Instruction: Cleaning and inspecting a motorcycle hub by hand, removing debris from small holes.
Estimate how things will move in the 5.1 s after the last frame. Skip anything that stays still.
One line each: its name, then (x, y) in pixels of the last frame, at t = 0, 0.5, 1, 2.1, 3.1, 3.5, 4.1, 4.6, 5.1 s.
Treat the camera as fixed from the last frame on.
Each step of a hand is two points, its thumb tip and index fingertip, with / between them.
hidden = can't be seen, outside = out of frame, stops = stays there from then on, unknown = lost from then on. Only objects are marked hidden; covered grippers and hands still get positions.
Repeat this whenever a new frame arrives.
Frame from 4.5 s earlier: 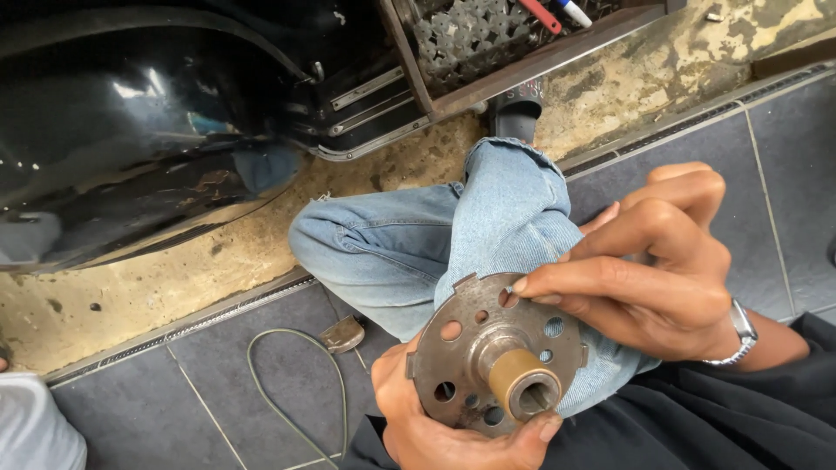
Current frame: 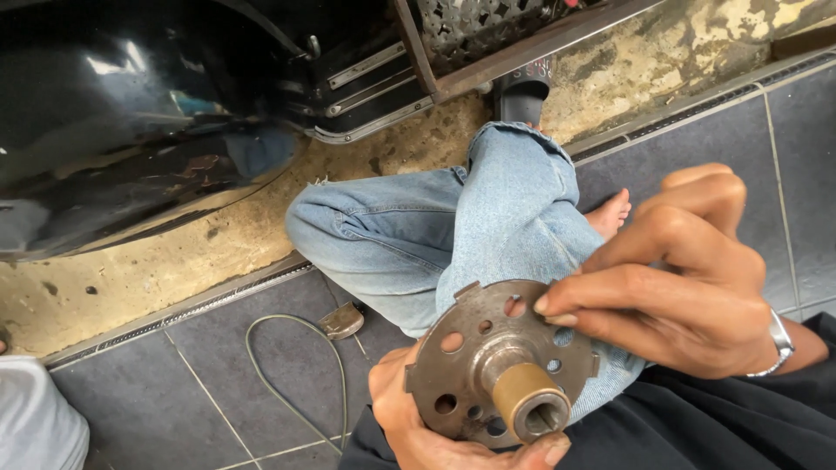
round metal hub plate with brass sleeve: hidden hidden (501, 384) (474, 382) (469, 365) (472, 371) (466, 366) (466, 361) (460, 358)
small dark scraping piece: (539, 315) (595, 269) (593, 273) (546, 299) (557, 306) (561, 310) (531, 299) (532, 304) (545, 314)
right hand: (547, 323)/(549, 306) (597, 260)/(607, 253) (595, 263)/(603, 253) (546, 296)/(558, 282) (581, 340)/(578, 333) (557, 306)/(572, 286) (537, 306)/(540, 287) (538, 302)/(540, 289) (548, 318)/(554, 301)

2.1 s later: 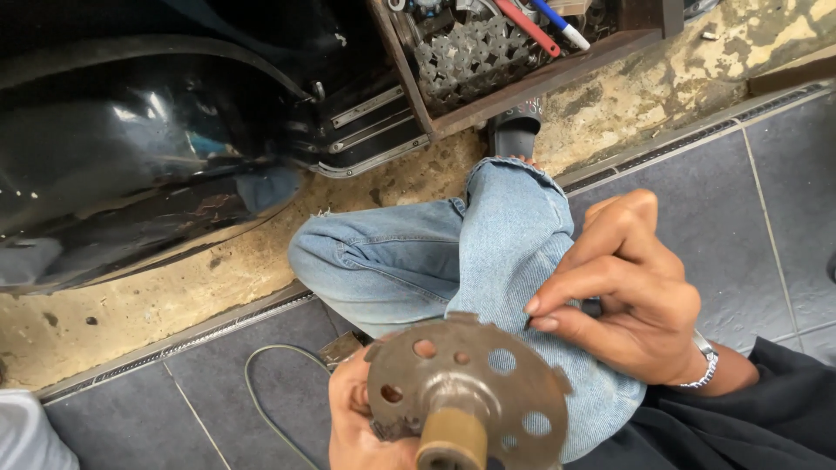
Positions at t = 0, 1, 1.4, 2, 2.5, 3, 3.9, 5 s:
round metal hub plate with brass sleeve: (462, 402) (454, 384) (456, 389) (451, 385) (451, 380) (446, 377) (453, 376) (453, 378)
small dark scraping piece: (529, 322) (538, 330) (542, 333) (514, 322) (515, 328) (528, 337) (527, 331) (530, 327)
left hand: (452, 449)/(408, 324) (461, 460)/(429, 298) (504, 446)/(456, 304) (499, 448)/(442, 314) (489, 433)/(454, 312) (487, 432)/(452, 312) stops
right hand: (529, 320)/(539, 307) (562, 362)/(559, 355) (539, 330)/(552, 311) (520, 329)/(521, 311) (521, 326)/(522, 313) (531, 341)/(536, 325) (532, 342)/(538, 315) (527, 334)/(540, 312)

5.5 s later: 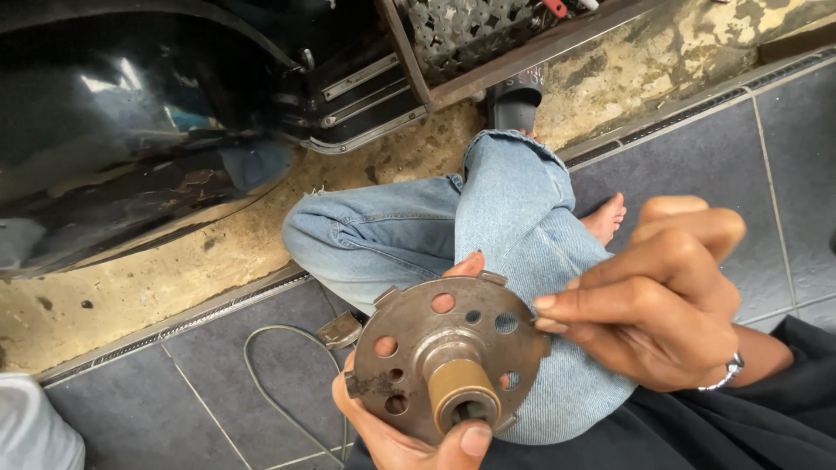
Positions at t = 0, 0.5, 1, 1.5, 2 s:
left hand: (486, 419)/(409, 303) (490, 418)/(445, 292) (494, 424)/(449, 295) (493, 420)/(444, 290) (494, 415)/(421, 299)
right hand: (535, 327)/(547, 301) (532, 323)/(544, 301) (537, 328)/(543, 311) (538, 327)/(540, 311) (549, 332)/(543, 326)

